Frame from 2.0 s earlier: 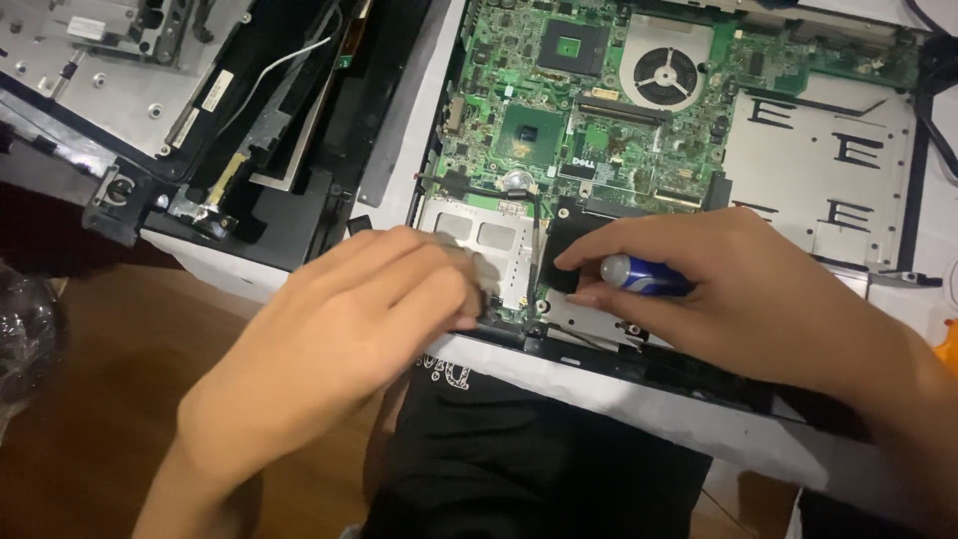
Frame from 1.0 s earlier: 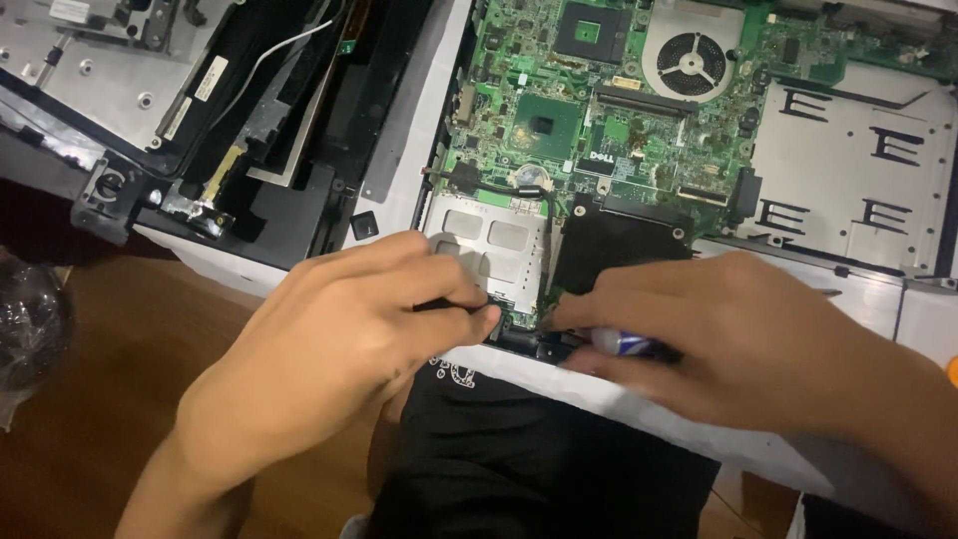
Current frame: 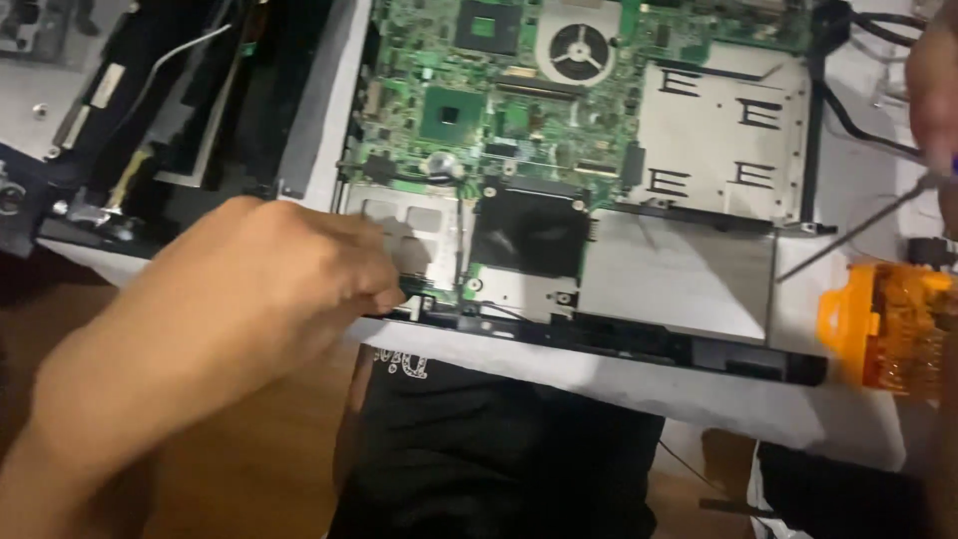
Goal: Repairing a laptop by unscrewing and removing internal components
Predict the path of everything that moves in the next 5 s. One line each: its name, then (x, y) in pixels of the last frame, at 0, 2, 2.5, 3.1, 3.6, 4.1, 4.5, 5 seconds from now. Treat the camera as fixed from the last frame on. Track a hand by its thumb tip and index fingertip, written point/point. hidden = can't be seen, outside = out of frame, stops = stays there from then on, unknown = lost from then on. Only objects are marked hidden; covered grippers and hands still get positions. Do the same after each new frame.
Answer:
blue and grey screwdriver: hidden outside (885, 306) outside (606, 253) (516, 258) (526, 237) (480, 176)

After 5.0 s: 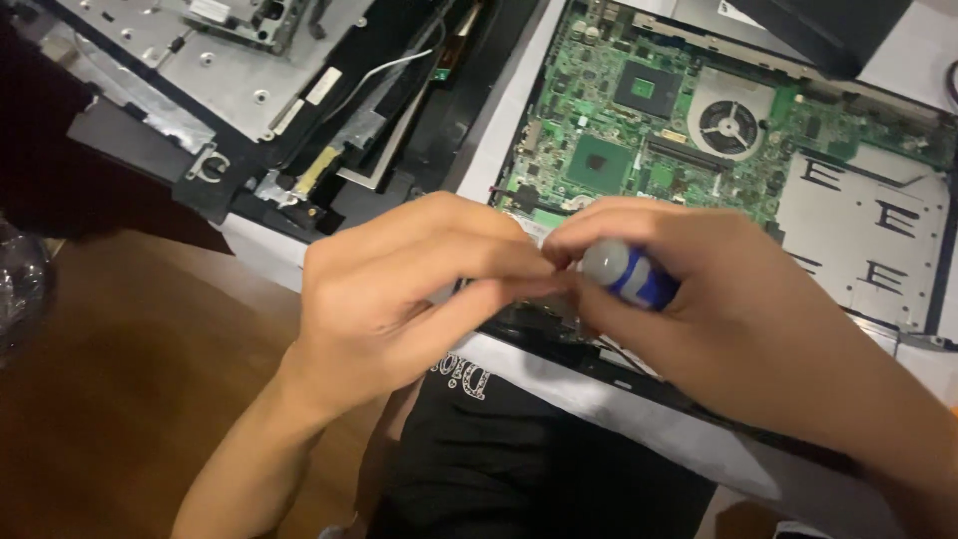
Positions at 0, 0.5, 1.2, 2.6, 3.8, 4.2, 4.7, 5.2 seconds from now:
blue and grey screwdriver: (632, 277) (630, 253) (637, 261) (570, 335) stops
left hand: (551, 273)/(548, 266) (476, 241)/(494, 248) (475, 239)/(489, 237) (459, 298)/(460, 300) (439, 301)/(452, 304) (453, 304)/(454, 306) (449, 308)/(458, 300) (436, 293)/(466, 310)
right hand: (565, 297)/(552, 289) (522, 239)/(512, 277) (535, 263)/(509, 268) (523, 345)/(507, 312) stops

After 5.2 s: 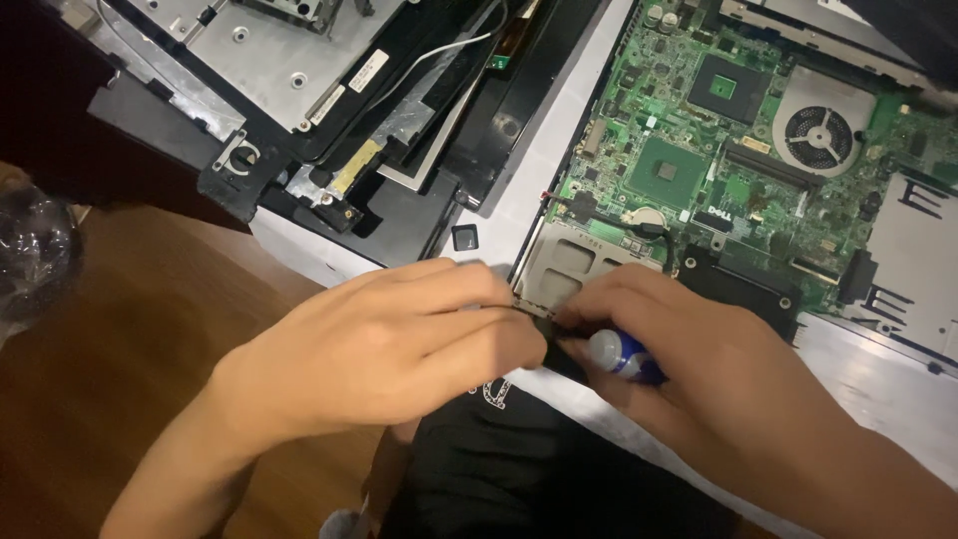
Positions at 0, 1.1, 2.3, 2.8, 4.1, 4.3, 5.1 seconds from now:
blue and grey screwdriver: (626, 356) (417, 299) (288, 254) (269, 253) (282, 258) (293, 280) (307, 298)
left hand: (482, 308)/(520, 333) (322, 297)/(336, 256) (150, 264)/(180, 201) (114, 267)/(151, 198) (137, 275)/(162, 210) (167, 293)/(177, 222) (201, 328)/(209, 232)
right hand: (575, 371)/(556, 336) (580, 351)/(567, 327) (572, 374)/(562, 341) (563, 362)/(551, 347) (559, 366)/(549, 342) (552, 361)/(543, 340) (549, 367)/(544, 337)

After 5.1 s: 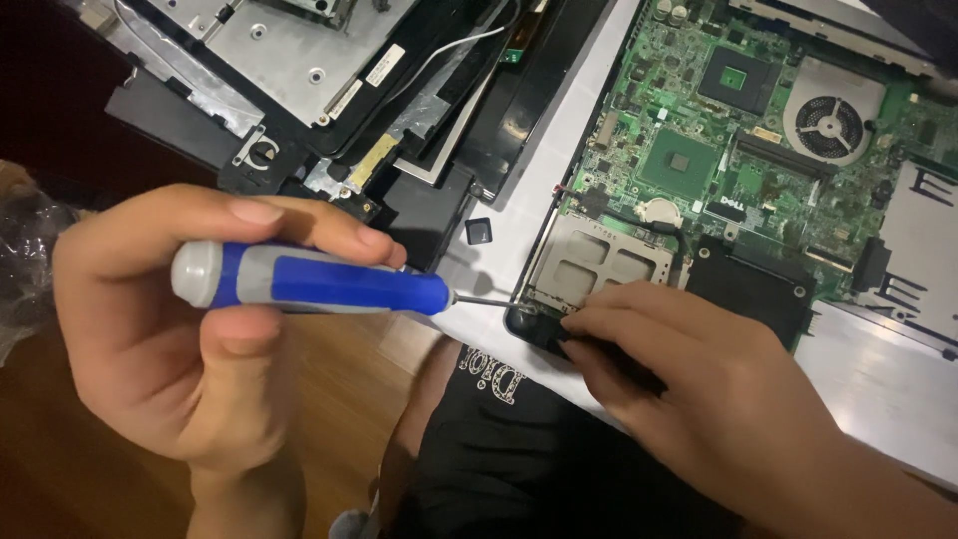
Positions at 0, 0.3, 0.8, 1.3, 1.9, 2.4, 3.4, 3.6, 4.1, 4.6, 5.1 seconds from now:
blue and grey screwdriver: (344, 286) (357, 289) (380, 286) (422, 274) (571, 248) (594, 297) (577, 303) (569, 297) (598, 353) (596, 332) (600, 336)
left hand: (248, 313)/(249, 221) (273, 314)/(283, 217) (308, 315)/(328, 213) (399, 302)/(401, 189) (493, 240)/(501, 99) (560, 245)/(600, 100) (573, 258)/(634, 178) (589, 250)/(658, 179) (666, 281)/(718, 230) (614, 318)/(622, 282) (618, 349)/(626, 309)
right hand: (571, 358)/(566, 328) (569, 356)/(563, 326) (569, 360)/(567, 332) (573, 365)/(568, 326) (577, 358)/(575, 327) (575, 364)/(576, 333) (578, 366)/(569, 341) (574, 368)/(569, 349) (582, 365)/(572, 359) (647, 364)/(620, 350) (621, 385)/(608, 367)

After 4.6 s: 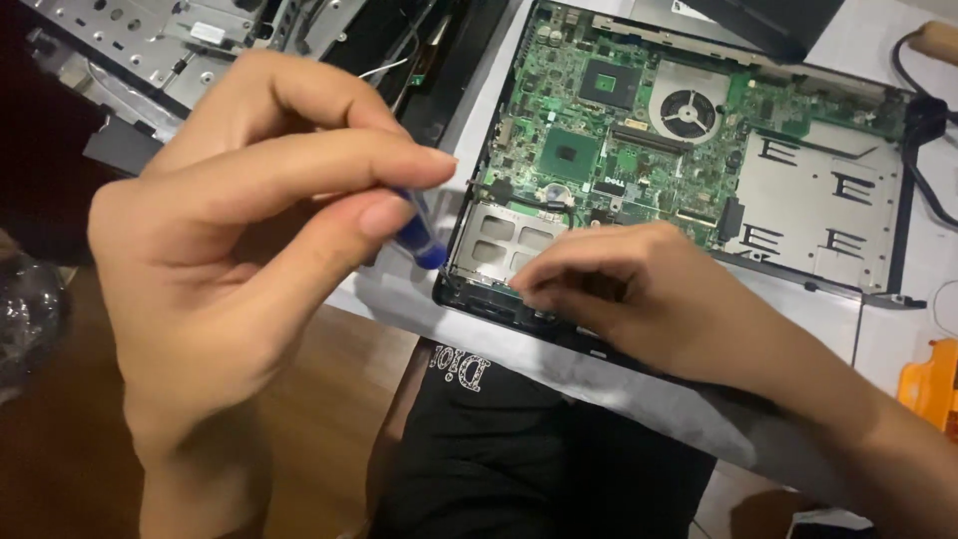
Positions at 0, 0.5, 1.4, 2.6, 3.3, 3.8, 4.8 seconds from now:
blue and grey screwdriver: (416, 228) (425, 234) (431, 236) (400, 253) (413, 302) (413, 240) (418, 221)
left hand: (428, 218)/(425, 192) (443, 244)/(439, 213) (436, 220)/(467, 170) (410, 249)/(484, 203) (427, 245)/(516, 260) (448, 197)/(498, 208) (359, 173)/(453, 177)
right hand: (535, 300)/(516, 294) (518, 320)/(510, 309) (509, 313)/(510, 300) (427, 287)/(422, 276) (451, 314)/(473, 277) (418, 280)/(432, 233) (429, 282)/(444, 248)

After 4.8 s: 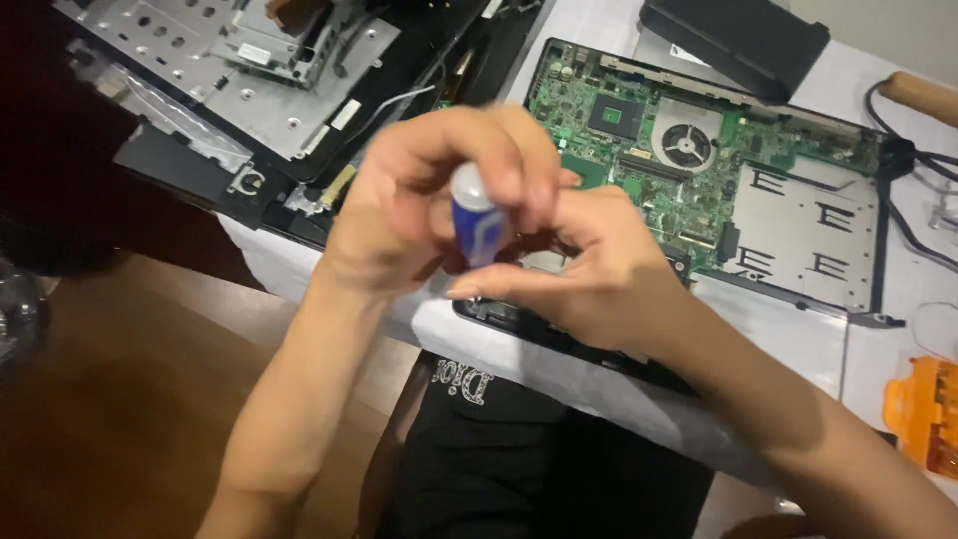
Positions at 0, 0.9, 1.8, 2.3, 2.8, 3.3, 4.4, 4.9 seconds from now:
blue and grey screwdriver: (477, 228) (482, 245) (734, 166) (725, 268) (732, 280) hidden outside outside
left hand: (434, 183)/(506, 190) (420, 234)/(445, 251) (544, 287)/(546, 274) (544, 320)/(546, 320) (549, 320)/(541, 326) (543, 332)/(552, 325) (912, 345)/outside (859, 336)/(890, 360)
right hand: (462, 290)/(474, 259) (444, 320)/(478, 279) (637, 229)/(644, 210) (633, 308)/(642, 268) (636, 310)/(649, 283) unknown

